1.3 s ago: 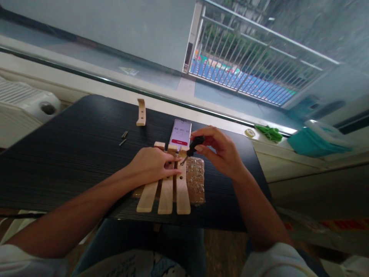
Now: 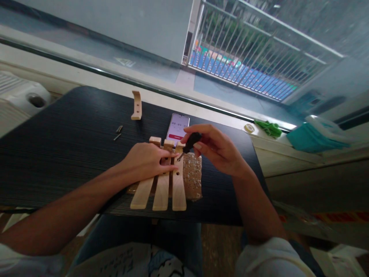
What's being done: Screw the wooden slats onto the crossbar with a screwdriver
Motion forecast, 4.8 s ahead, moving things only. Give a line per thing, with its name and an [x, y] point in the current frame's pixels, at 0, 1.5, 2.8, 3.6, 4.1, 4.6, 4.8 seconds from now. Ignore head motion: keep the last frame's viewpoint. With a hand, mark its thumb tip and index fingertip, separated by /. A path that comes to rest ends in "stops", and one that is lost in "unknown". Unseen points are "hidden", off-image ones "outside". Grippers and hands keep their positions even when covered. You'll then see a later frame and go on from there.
right hand: [195, 147]/[183, 131] [190, 146]/[185, 133] [193, 145]/[184, 131] [188, 144]/[185, 130] [189, 147]/[189, 134] [195, 147]/[183, 138] [196, 148]/[184, 138]

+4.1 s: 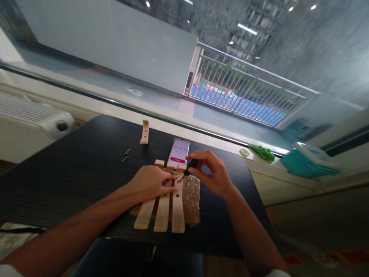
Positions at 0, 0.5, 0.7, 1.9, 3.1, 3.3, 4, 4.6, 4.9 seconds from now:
right hand: [189, 170]/[189, 159] [194, 170]/[185, 163] [195, 171]/[185, 163] [192, 170]/[188, 162] [198, 171]/[186, 165] [197, 171]/[187, 163] [192, 172]/[188, 163] [196, 169]/[185, 161] [195, 169]/[183, 160]

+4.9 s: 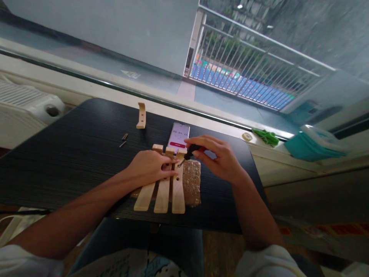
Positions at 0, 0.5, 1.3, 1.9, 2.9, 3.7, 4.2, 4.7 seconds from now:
left hand: [177, 171]/[175, 160] [177, 172]/[176, 161] [178, 172]/[176, 161] [178, 172]/[175, 161] [178, 172]/[175, 161] [178, 171]/[176, 160] [171, 167]/[166, 170] [167, 127]/[170, 132]
right hand: [195, 153]/[182, 143] [193, 151]/[183, 143] [189, 153]/[185, 144] [196, 154]/[192, 148] [193, 156]/[191, 147] [191, 157]/[195, 148] [191, 157]/[193, 148] [191, 157]/[192, 150]

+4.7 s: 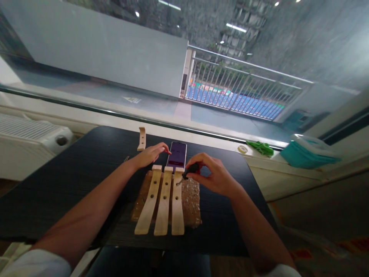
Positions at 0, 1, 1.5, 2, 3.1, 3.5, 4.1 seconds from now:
left hand: [165, 148]/[168, 152] [167, 197]/[178, 195] [167, 196]/[178, 195] stops
right hand: [187, 176]/[187, 169] [187, 175]/[188, 168] [186, 174]/[186, 166] [185, 173]/[182, 168] [187, 172]/[179, 165] [186, 173]/[183, 168] [184, 173]/[179, 167]

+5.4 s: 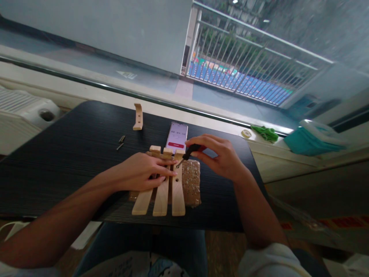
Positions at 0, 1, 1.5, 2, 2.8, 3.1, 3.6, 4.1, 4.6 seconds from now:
right hand: [192, 153]/[184, 147] [187, 154]/[185, 147] [185, 159]/[184, 149] [192, 157]/[187, 146] [186, 156]/[187, 148] [191, 155]/[185, 147] [192, 155]/[186, 147] [189, 157]/[187, 147] [187, 155]/[189, 146]

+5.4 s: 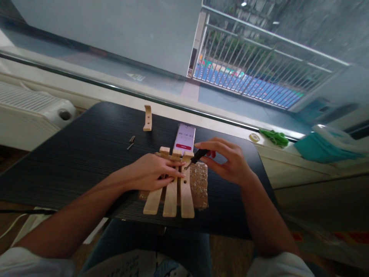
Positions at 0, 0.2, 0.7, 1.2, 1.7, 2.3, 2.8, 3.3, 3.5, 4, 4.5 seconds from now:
left hand: [171, 178]/[186, 178] [171, 177]/[185, 178] [169, 176]/[185, 177] [163, 172]/[184, 176] stops

